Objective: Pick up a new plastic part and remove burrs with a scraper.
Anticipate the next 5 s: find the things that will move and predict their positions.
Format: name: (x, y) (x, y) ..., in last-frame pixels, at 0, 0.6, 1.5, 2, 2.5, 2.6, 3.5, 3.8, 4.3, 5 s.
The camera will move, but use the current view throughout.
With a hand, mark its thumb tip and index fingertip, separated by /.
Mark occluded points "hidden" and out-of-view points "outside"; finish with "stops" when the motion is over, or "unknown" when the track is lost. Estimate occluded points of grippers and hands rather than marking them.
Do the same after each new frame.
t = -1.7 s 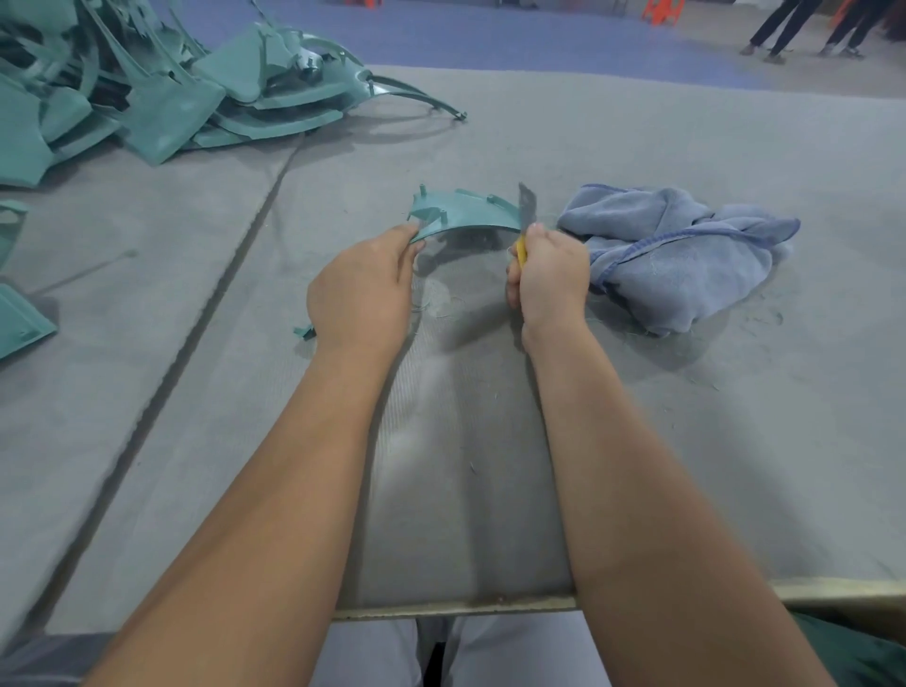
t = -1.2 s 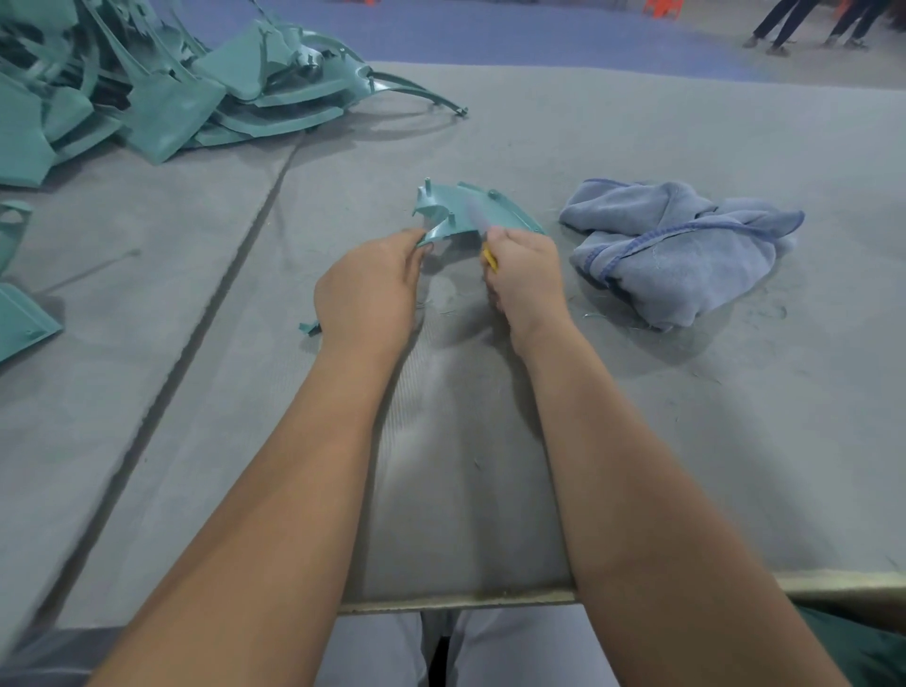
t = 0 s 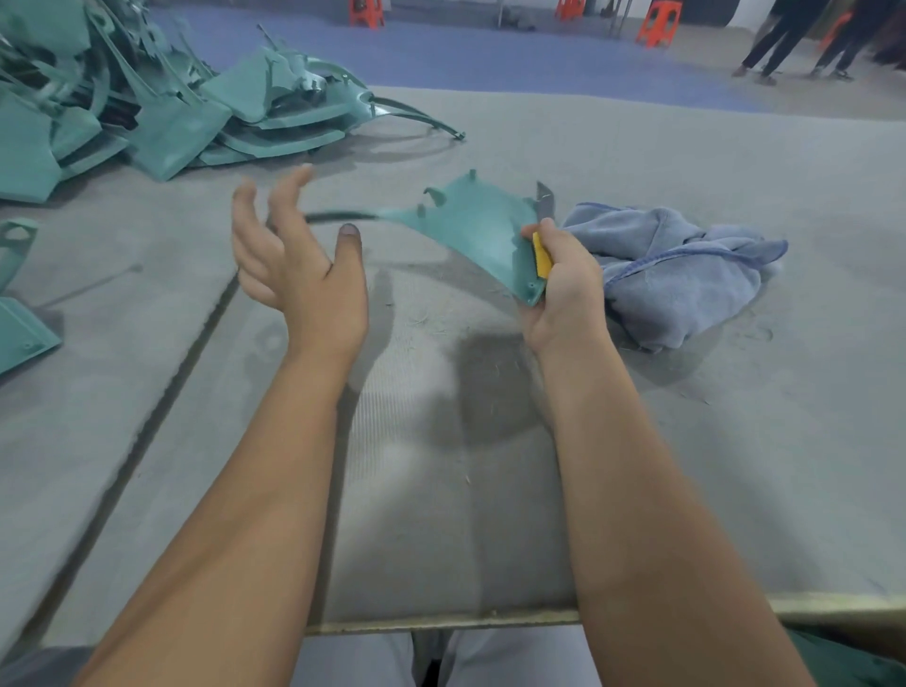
teal plastic part with a long thin arm: (474, 227) (433, 219) (393, 210) (393, 208) (384, 206) (389, 208) (387, 202) (399, 183) (415, 182) (404, 181)
yellow-handled scraper knife: (544, 234) (475, 231) (479, 252) (444, 259) (463, 251) (429, 270) (400, 284) (390, 289) (404, 282) (407, 276)
left hand: (347, 239)/(320, 180) (410, 247)/(433, 248) (364, 253)/(378, 241) (364, 253)/(382, 242) (352, 254)/(370, 242) (357, 254)/(376, 242) (347, 235)/(370, 234) (379, 243)/(386, 241) (384, 245)/(387, 245) (374, 249)/(377, 246)
right hand: (535, 225)/(521, 232) (473, 233)/(461, 252) (492, 245)/(483, 281) (455, 252)/(455, 289) (468, 250)/(473, 284) (444, 260)/(452, 295) (439, 245)/(419, 264) (401, 281)/(399, 300) (414, 279)/(405, 289) (418, 270)/(409, 278)

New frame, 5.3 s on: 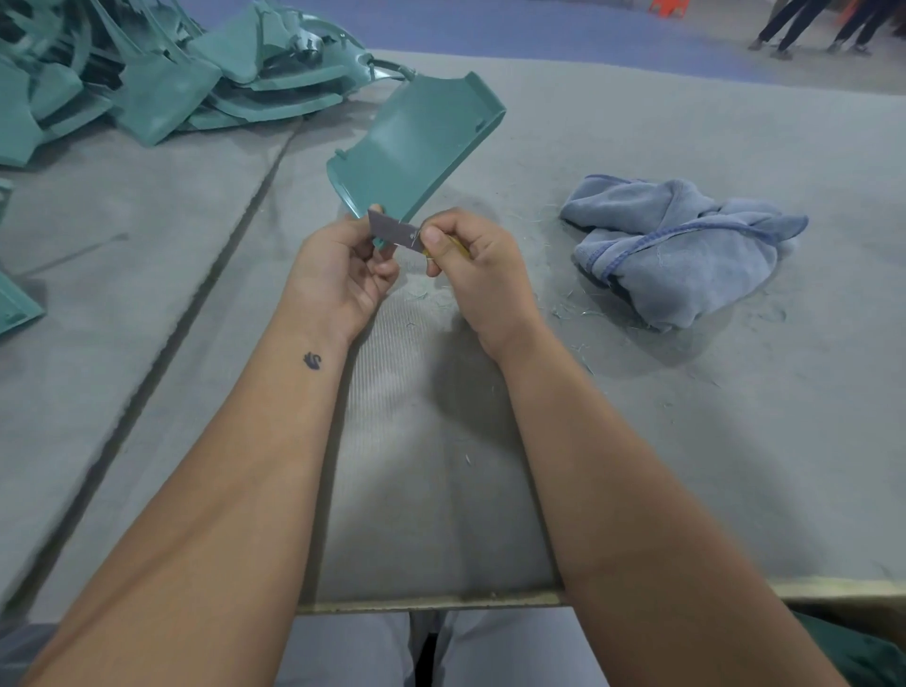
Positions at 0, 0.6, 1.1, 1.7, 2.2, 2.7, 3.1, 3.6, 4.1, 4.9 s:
teal plastic part with a long thin arm: (413, 144) (405, 168) (405, 176) (408, 180) (404, 167) (406, 168) (406, 167) (406, 172) (406, 180) (397, 194)
yellow-handled scraper knife: (419, 241) (478, 200) (516, 204) (508, 197) (442, 232) (490, 192) (474, 196) (463, 220) (490, 221) (486, 271)
left hand: (385, 218)/(383, 210) (379, 227)/(376, 214) (378, 232)/(378, 217) (384, 237)/(387, 210) (377, 232)/(383, 213) stops
right hand: (428, 234)/(418, 242) (482, 207)/(471, 213) (522, 203)/(512, 206) (506, 201)/(504, 202) (445, 237)/(437, 228) (487, 201)/(481, 191) (475, 208)/(465, 199) (469, 224)/(463, 225) (494, 228)/(483, 229) (530, 230)/(507, 216)

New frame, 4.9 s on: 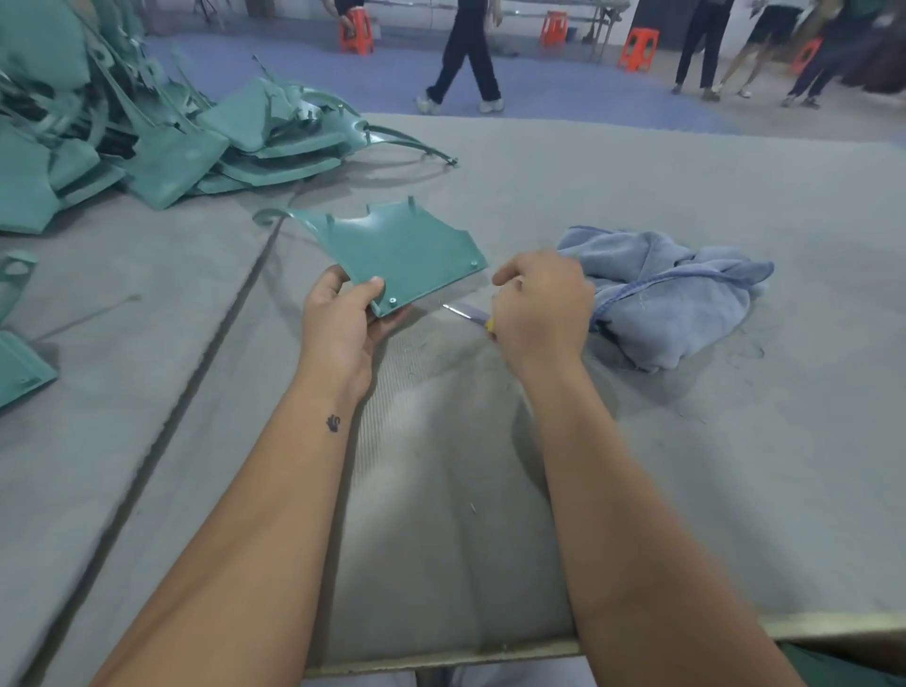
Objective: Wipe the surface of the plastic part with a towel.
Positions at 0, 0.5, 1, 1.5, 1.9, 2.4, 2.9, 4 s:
teal plastic part with a long thin arm: (396, 252) (412, 253) (418, 252) (420, 252) (420, 254) (419, 255) (419, 259) (399, 281)
blue-grey towel: (665, 290) (677, 281) (648, 297) (665, 215) (611, 282) (586, 272) (577, 280) (569, 280)
left hand: (379, 286)/(379, 262) (394, 290)/(397, 264) (397, 289)/(398, 264) (398, 288)/(398, 261) (395, 288)/(398, 261) (394, 289)/(399, 262) (392, 289)/(393, 265) (384, 312)/(389, 267)
right hand: (521, 282)/(498, 268) (598, 296)/(631, 257) (675, 194)/(674, 196) (745, 148)/(729, 132) (548, 242)/(539, 268) (612, 241)/(625, 258) (594, 208)/(594, 213) (433, 239)/(472, 251)

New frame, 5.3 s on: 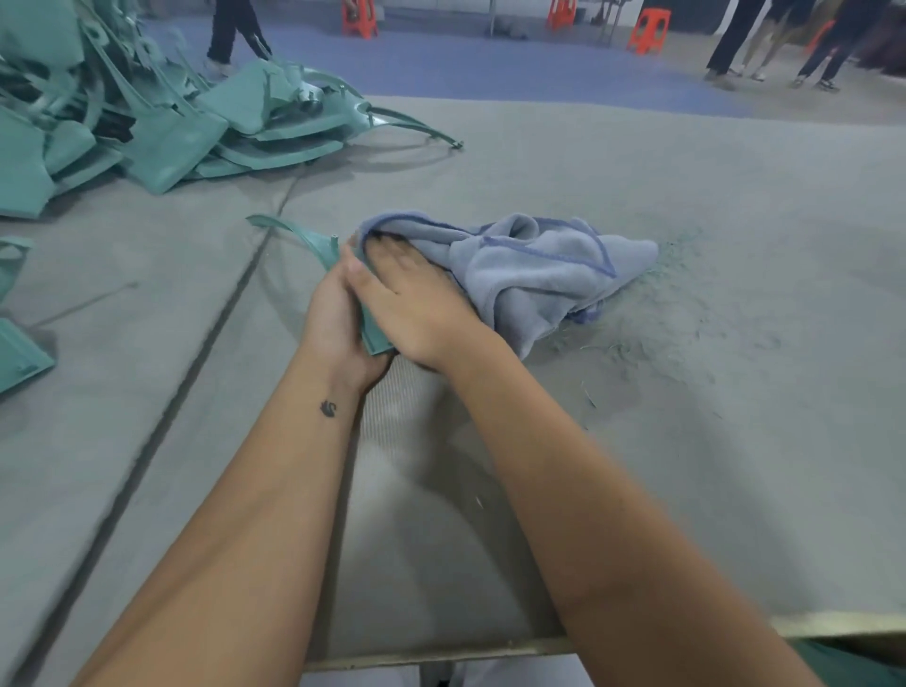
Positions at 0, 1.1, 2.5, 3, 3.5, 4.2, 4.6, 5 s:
teal plastic part with a long thin arm: (362, 295) (399, 269) (412, 257) (414, 260) (397, 238) (388, 238) (384, 205) (379, 198)
blue-grey towel: (512, 276) (574, 270) (575, 283) (575, 284) (563, 278) (546, 284) (551, 289) (557, 289)
left hand: (355, 243)/(394, 230) (342, 227)/(350, 202) (354, 229)/(362, 198) (372, 230)/(376, 199) (371, 232)/(359, 201) (365, 234)/(375, 203) (363, 231)/(384, 193) (377, 230)/(387, 208)
right hand: (352, 260)/(368, 238) (508, 227)/(508, 172) (496, 230)/(497, 256) (493, 242)/(481, 257) (460, 250)/(459, 258) (400, 293)/(441, 264) (417, 277)/(419, 271) (458, 243)/(455, 285)

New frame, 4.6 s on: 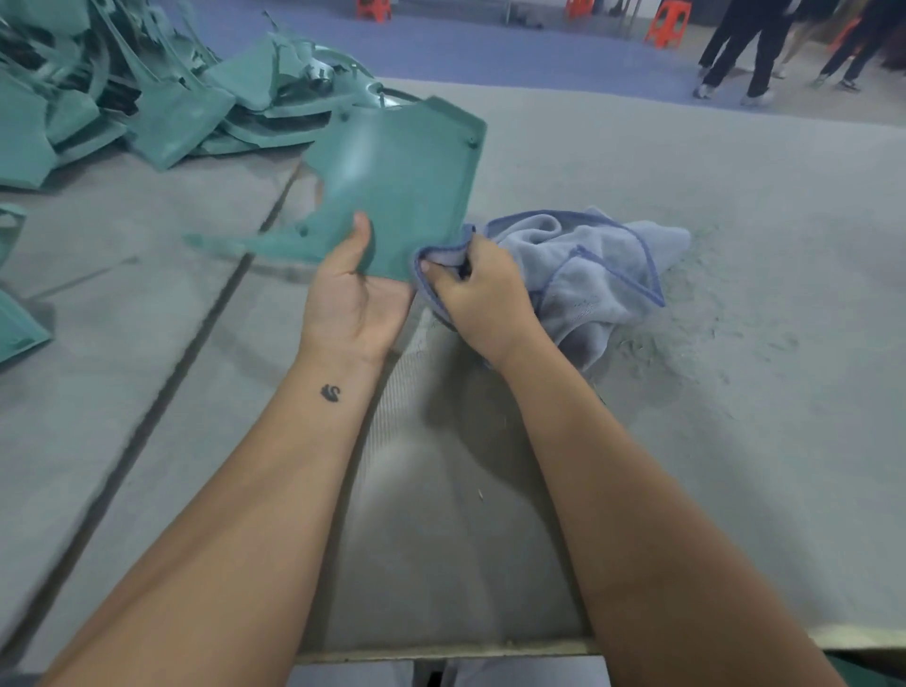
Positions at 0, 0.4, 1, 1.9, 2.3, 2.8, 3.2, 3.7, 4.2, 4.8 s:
teal plastic part with a long thin arm: (394, 187) (389, 180) (431, 211) (382, 237) (376, 254) (380, 261) (377, 236) (437, 195) (406, 183) (398, 214)
blue-grey towel: (563, 280) (569, 280) (592, 280) (527, 274) (541, 271) (539, 274) (577, 276) (595, 284) (582, 287) (608, 286)
left hand: (371, 213)/(394, 174) (386, 213)/(397, 191) (425, 235)/(425, 208) (365, 212)/(423, 216) (380, 233)/(422, 217) (395, 250)/(425, 234) (336, 224)/(367, 198) (300, 191)/(388, 203) (400, 228)/(395, 209) (409, 253)/(399, 223)
right hand: (425, 263)/(428, 257) (469, 230)/(464, 273) (501, 212)/(493, 245) (368, 293)/(359, 273) (389, 257)/(398, 212) (393, 258)/(408, 221) (475, 223)/(451, 244) (489, 217)/(488, 249) (443, 242)/(447, 234) (519, 198)/(511, 216)

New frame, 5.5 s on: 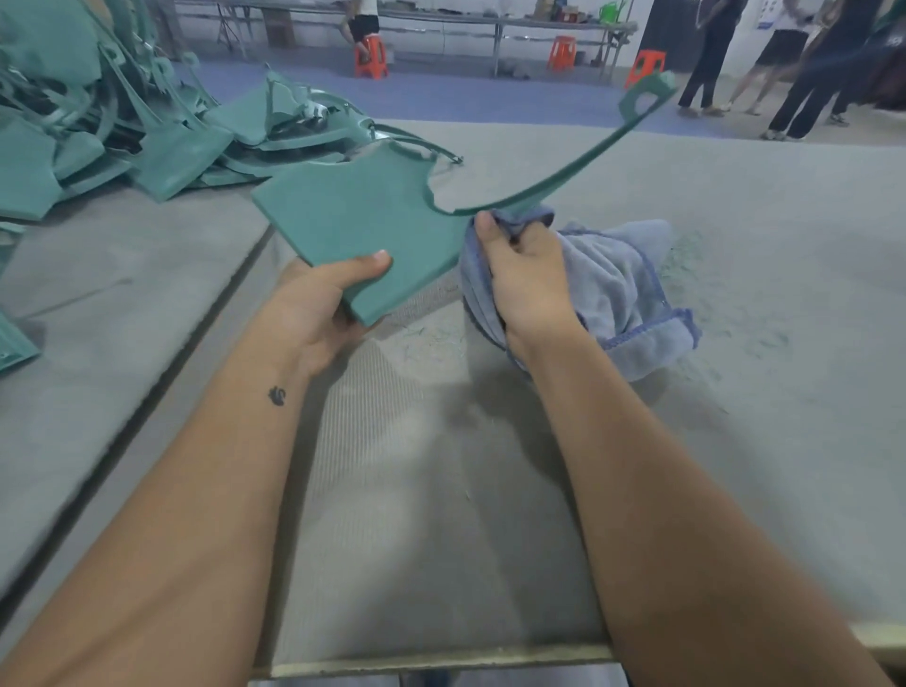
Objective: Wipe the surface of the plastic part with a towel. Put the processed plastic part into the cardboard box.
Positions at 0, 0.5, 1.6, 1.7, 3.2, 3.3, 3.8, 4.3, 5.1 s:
teal plastic part with a long thin arm: (374, 221) (386, 210) (379, 220) (376, 218) (495, 244) (573, 256) outside outside hidden
blue-grey towel: (587, 293) (584, 291) (584, 296) (583, 295) (570, 334) stops
left hand: (390, 257)/(382, 236) (416, 252)/(413, 230) (413, 265)/(410, 241) (414, 261)/(412, 241) (459, 256)/(461, 237) (531, 275)/(543, 253) outside outside (598, 300)/(633, 308)
right hand: (482, 217)/(477, 236) (468, 214)/(478, 227) (462, 227)/(466, 247) (460, 234)/(454, 249) (652, 241)/(633, 257) (772, 274)/(753, 300) outside outside (629, 276)/(606, 273)

